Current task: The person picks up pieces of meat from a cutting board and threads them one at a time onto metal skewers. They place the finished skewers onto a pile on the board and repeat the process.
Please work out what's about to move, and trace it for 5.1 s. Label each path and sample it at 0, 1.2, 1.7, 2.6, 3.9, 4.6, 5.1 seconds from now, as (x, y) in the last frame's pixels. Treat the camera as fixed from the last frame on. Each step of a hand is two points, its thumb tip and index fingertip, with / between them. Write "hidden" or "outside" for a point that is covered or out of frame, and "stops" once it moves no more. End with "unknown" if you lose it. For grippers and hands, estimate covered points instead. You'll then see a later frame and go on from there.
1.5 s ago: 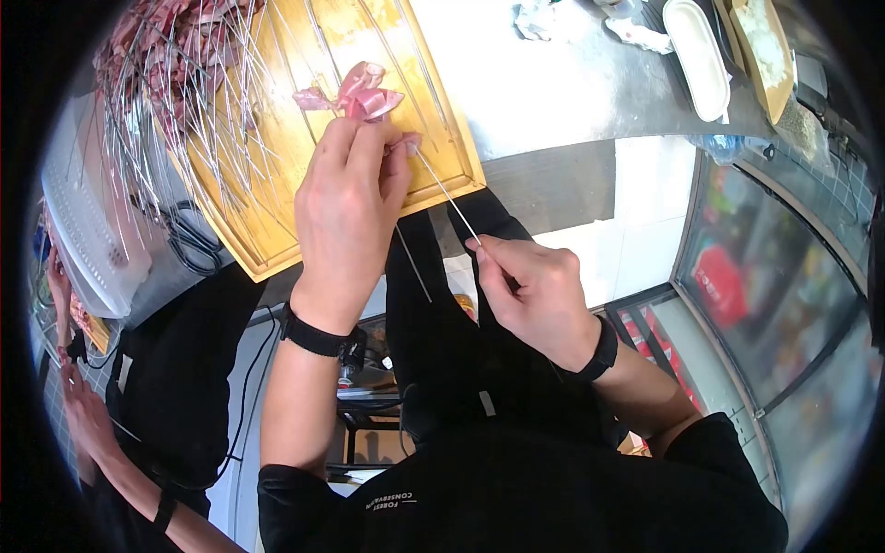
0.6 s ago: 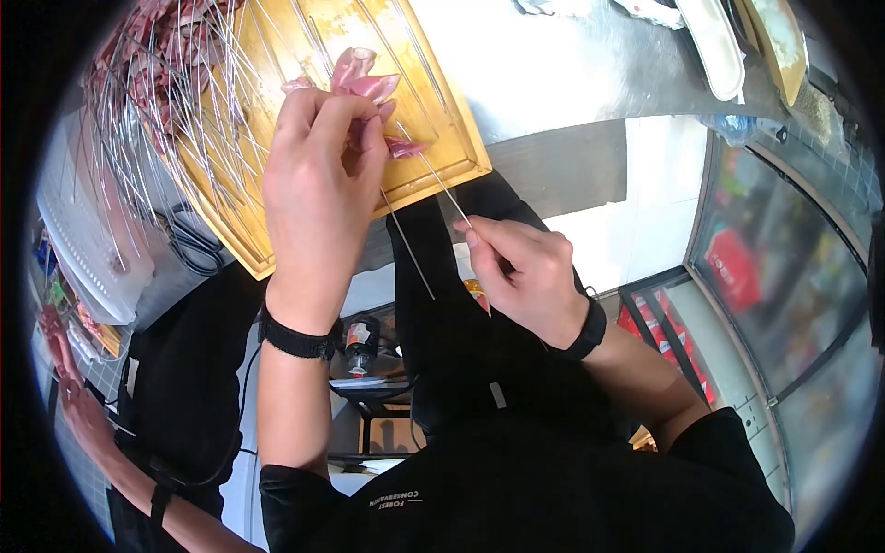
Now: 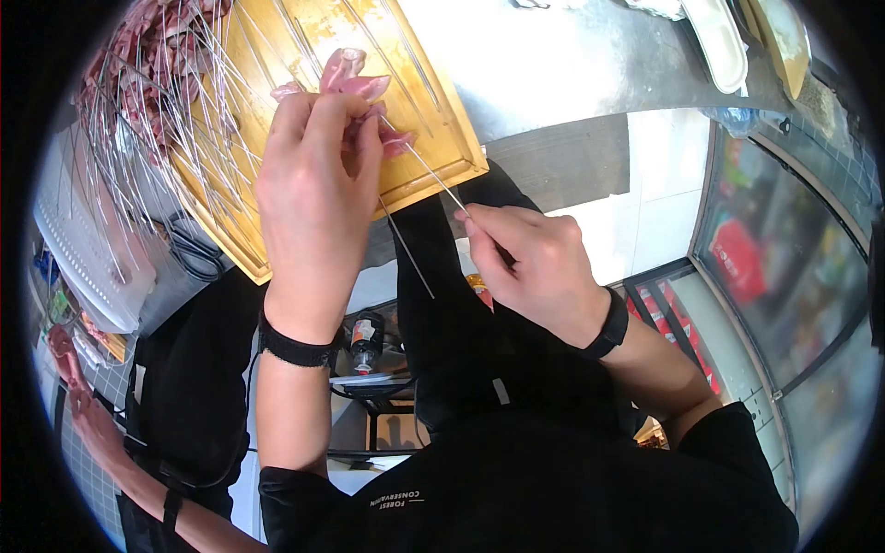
metal skewer: (451, 196) (441, 188) (442, 181) (460, 206) (456, 190) (423, 152) (449, 302)
metal skewer with meat slices: (383, 202) (383, 202) (383, 202) (391, 206) (408, 207) (401, 179) (430, 286)
bunch of raw meat slices: (362, 100) (368, 105) (365, 99) (379, 131) (392, 139) (386, 129) (398, 253)
left hand: (367, 122)/(360, 110) (368, 100)/(362, 64) (371, 92)/(362, 80) (365, 106)/(346, 102) (365, 113)/(361, 105) (364, 123)/(354, 109) (296, 186)/(375, 111)
right hand: (474, 231)/(473, 223) (454, 219)/(454, 208) (461, 213)/(476, 227) (481, 241)/(473, 206) (482, 224)/(477, 204) (420, 173)/(428, 163) (461, 315)/(457, 309)

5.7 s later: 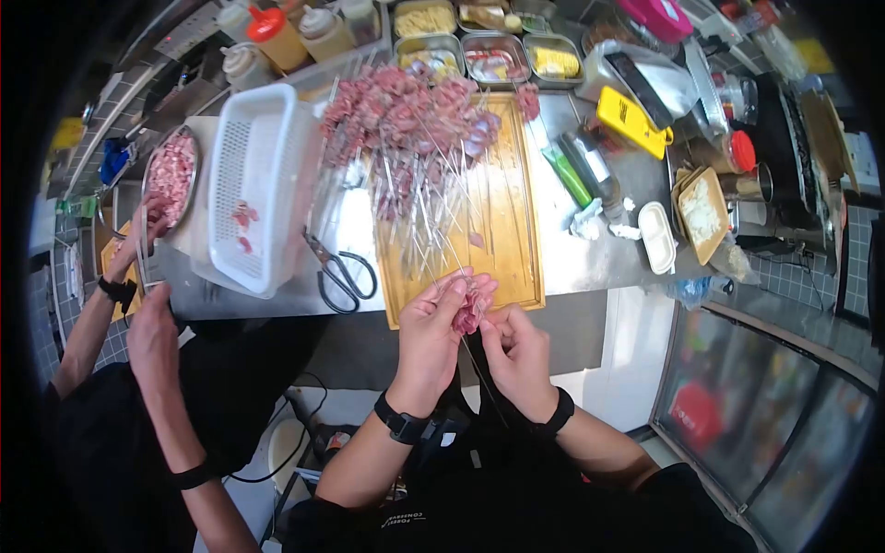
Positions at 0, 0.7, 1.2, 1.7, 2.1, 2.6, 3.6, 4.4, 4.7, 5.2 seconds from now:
metal skewer: (477, 339) (397, 170) hidden hidden hidden hidden hidden hidden hidden hidden
metal skewer with meat slices: (469, 339) (384, 169) hidden hidden hidden hidden hidden hidden hidden hidden
bunch of raw meat slices: (472, 301) (377, 126) hidden hidden hidden hidden hidden hidden hidden hidden
thin metal skewer: hidden hidden hidden hidden (527, 219) (560, 304) (533, 341) (541, 337) (602, 306) (506, 340)
left hand: (458, 280)/(470, 270) (234, 248)/(246, 237) (246, 217)/(248, 203) (353, 324)/(352, 313) (508, 290)/(513, 274) (488, 289)/(493, 275) (477, 288)/(483, 275) (479, 329)/(491, 326) (478, 331)/(477, 328) (475, 289)/(471, 285)
right hand: (484, 325)/(488, 327) (388, 149)/(375, 163) (537, 246)/(527, 248) (520, 231)/(528, 234) (533, 238)/(539, 238) (554, 300)/(556, 294) (537, 353)/(535, 345) (544, 332)/(534, 313) (600, 306)/(600, 283) (513, 354)/(509, 337)

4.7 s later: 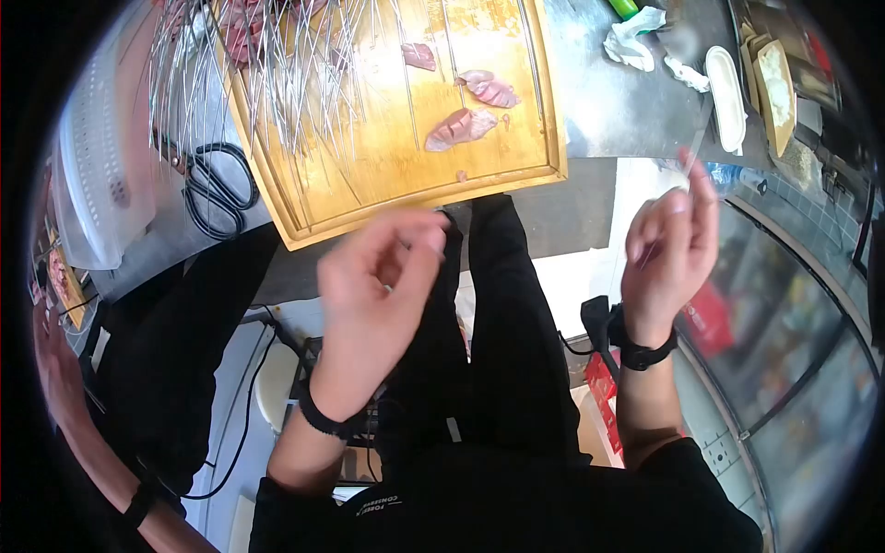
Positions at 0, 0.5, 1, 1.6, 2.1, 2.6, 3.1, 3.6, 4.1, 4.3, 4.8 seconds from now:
thin metal skewer: (678, 194) (497, 240) (486, 220) (575, 247) (585, 240) (551, 220) (517, 218) (515, 221) (516, 221) (508, 209) (526, 216)
pink meat slice: (460, 129) (463, 127) (465, 127) (568, 189) (576, 181) (531, 153) (502, 158) (502, 162) (502, 161) (501, 156) (510, 157)
pale pink meat slice: (488, 88) (488, 88) (488, 88) (510, 93) (499, 142) (483, 118) (481, 118) (479, 117) (480, 117) (482, 118) (503, 137)
left hand: (435, 239)/(435, 232) (427, 152)/(419, 147) (432, 155)/(425, 152) (491, 100)/(500, 89) (464, 132)/(467, 106) (451, 144)/(438, 134) (442, 138)/(430, 137) (441, 142)/(431, 139) (441, 143)/(435, 142) (444, 146)/(438, 145) (434, 189)/(427, 176)
right hand: (684, 195)/(675, 148) (512, 269)/(502, 240) (500, 250)/(494, 226) (568, 275)/(567, 247) (580, 262)/(579, 234) (552, 244)/(549, 217) (536, 250)/(527, 226) (533, 253)/(525, 227) (530, 251)/(525, 228) (519, 237)/(515, 214) (533, 228)/(527, 208)

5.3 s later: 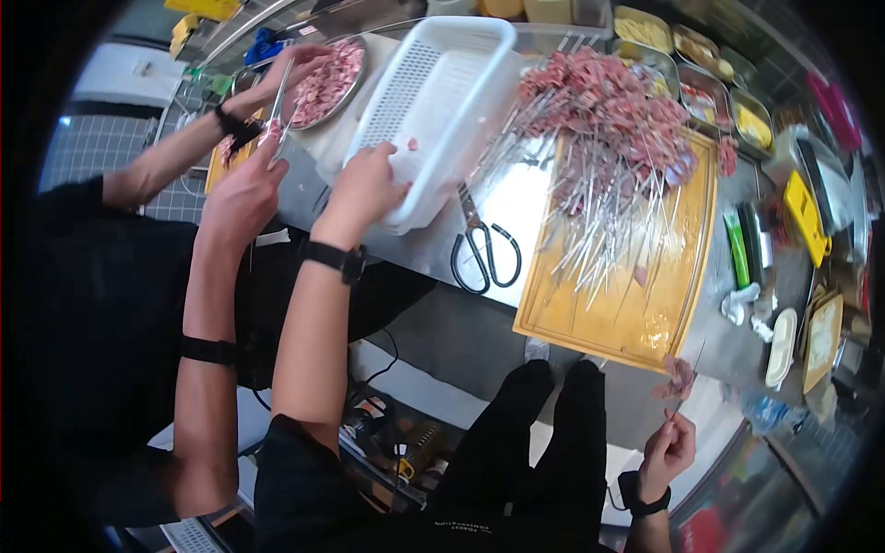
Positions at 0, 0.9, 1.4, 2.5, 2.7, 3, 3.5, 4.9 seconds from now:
thin metal skewer: (675, 412) (678, 401) (677, 399) (673, 404) (681, 408) (680, 403) (679, 394) (675, 390)
pink meat slice: (672, 386) (679, 366) (677, 362) (677, 376) (684, 378) (682, 376) (682, 367) (677, 364)
pale pink meat slice: (678, 369) (681, 350) (680, 344) (683, 361) (689, 362) (687, 360) (688, 350) (682, 348)
red and pink meat slice: hidden (419, 172) (425, 175) (608, 352) (644, 335) (646, 333) (645, 329) (652, 324)
left hand: (400, 175)/(391, 150) (416, 190)/(423, 178) (421, 167)/(415, 167) (605, 358)/(615, 345) (645, 349)/(651, 334) (639, 339)/(650, 324) stops
right hand: (667, 423)/(666, 413) (673, 409)/(672, 399) (672, 407)/(673, 397) (665, 416)/(668, 406) (674, 416)/(678, 405) (672, 412)/(677, 400) (675, 403)/(677, 390) (670, 400)/(674, 388)

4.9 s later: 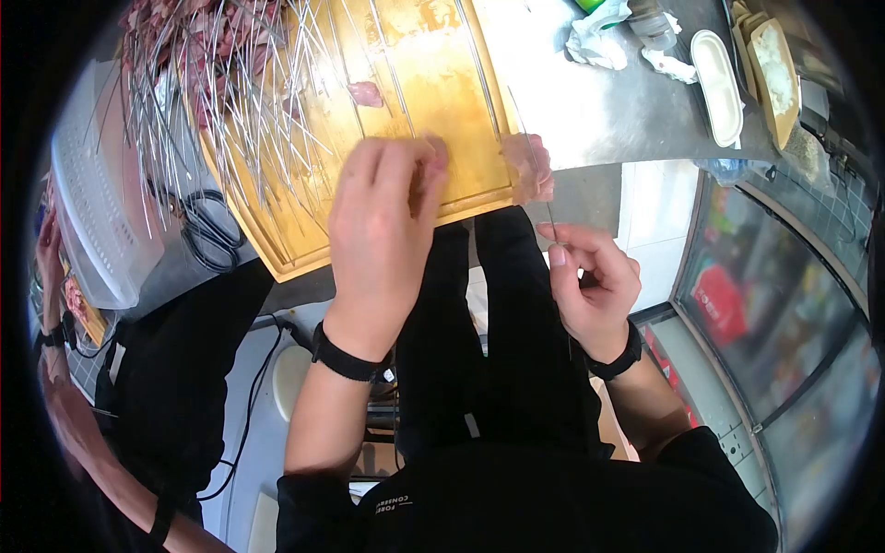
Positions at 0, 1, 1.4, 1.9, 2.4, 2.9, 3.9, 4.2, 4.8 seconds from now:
thin metal skewer: (552, 227) (530, 227) (504, 243) (496, 241) (482, 245) (489, 238) (522, 233) (536, 244) (573, 240)
pink meat slice: (532, 181) (516, 179) (488, 192) (487, 191) (485, 194) (487, 190) (493, 176) (503, 188) (552, 199)
pale pink meat slice: (526, 152) (510, 151) (462, 173) (465, 172) (463, 173) hidden hidden hidden hidden
red and pink meat slice: (434, 149) (440, 159) (434, 158) (436, 156) (433, 158) (467, 167) (480, 136) (488, 147) (543, 162)
small pink meat slice: hidden hidden hidden hidden hidden hidden (106, 212) (110, 229) (368, 262)
left hand: (433, 171)/(420, 153) (416, 179)/(406, 167) (408, 176)/(399, 169) (406, 166)/(399, 164) (416, 171)/(407, 175) (401, 217)/(390, 218) (100, 220)/(101, 233) (95, 231)/(98, 239) (364, 275)/(343, 270)
right hand: (551, 245)/(547, 225) (546, 242)/(536, 224) (516, 262)/(508, 249) (514, 259)/(502, 249) (489, 271)/(486, 255) (493, 248)/(488, 236) (530, 249)/(524, 231) (533, 253)/(528, 238) (567, 262)/(564, 253)

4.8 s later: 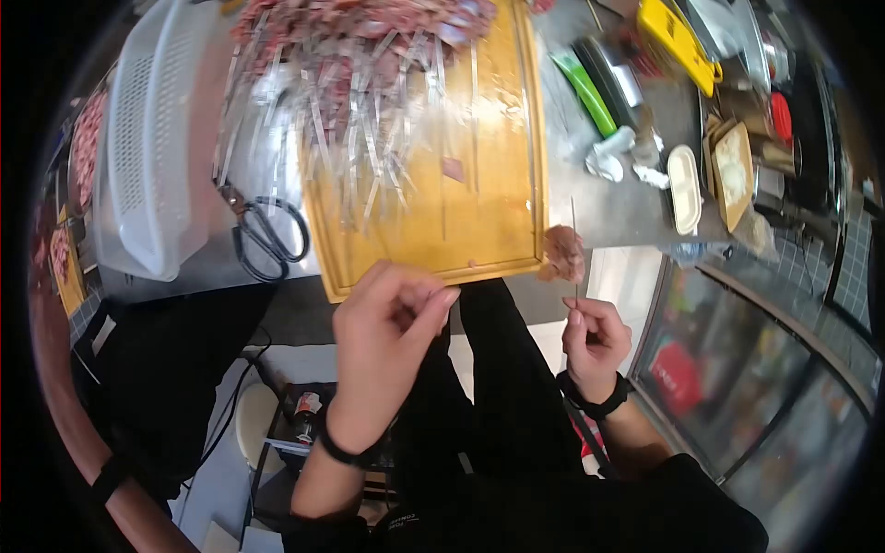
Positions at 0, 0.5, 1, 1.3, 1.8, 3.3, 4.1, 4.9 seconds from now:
thin metal skewer: (577, 297) (565, 285) (525, 283) (523, 297) (520, 297) (508, 284) (510, 230) (498, 249)
pink meat slice: (564, 268) (551, 257) (519, 254) (516, 268) (515, 267) (508, 263) (512, 201) hidden
pale pink meat slice: hidden (550, 240) (519, 235) (515, 248) (514, 246) (510, 247) (520, 188) hidden
red and pink meat slice: (561, 242) (548, 226) (508, 234) (505, 248) (502, 248) (497, 243) (506, 181) hidden
small pink meat slice: (445, 293) (495, 218) (484, 224) (487, 221) (491, 220) (490, 215) (503, 163) (487, 175)
left hand: (445, 301)/(431, 295) (468, 241)/(468, 220) (459, 236)/(461, 221) (463, 233)/(460, 226) (468, 229)/(473, 221) (472, 230)/(473, 222) (462, 255)/(467, 231) (479, 264)/(494, 209)
right hand: (571, 312)/(570, 306) (561, 294)/(563, 284) (531, 295)/(528, 288) (532, 308)/(528, 303) (528, 313)/(527, 306) (513, 299)/(514, 292) (508, 240)/(511, 229) (503, 157)/(524, 132)

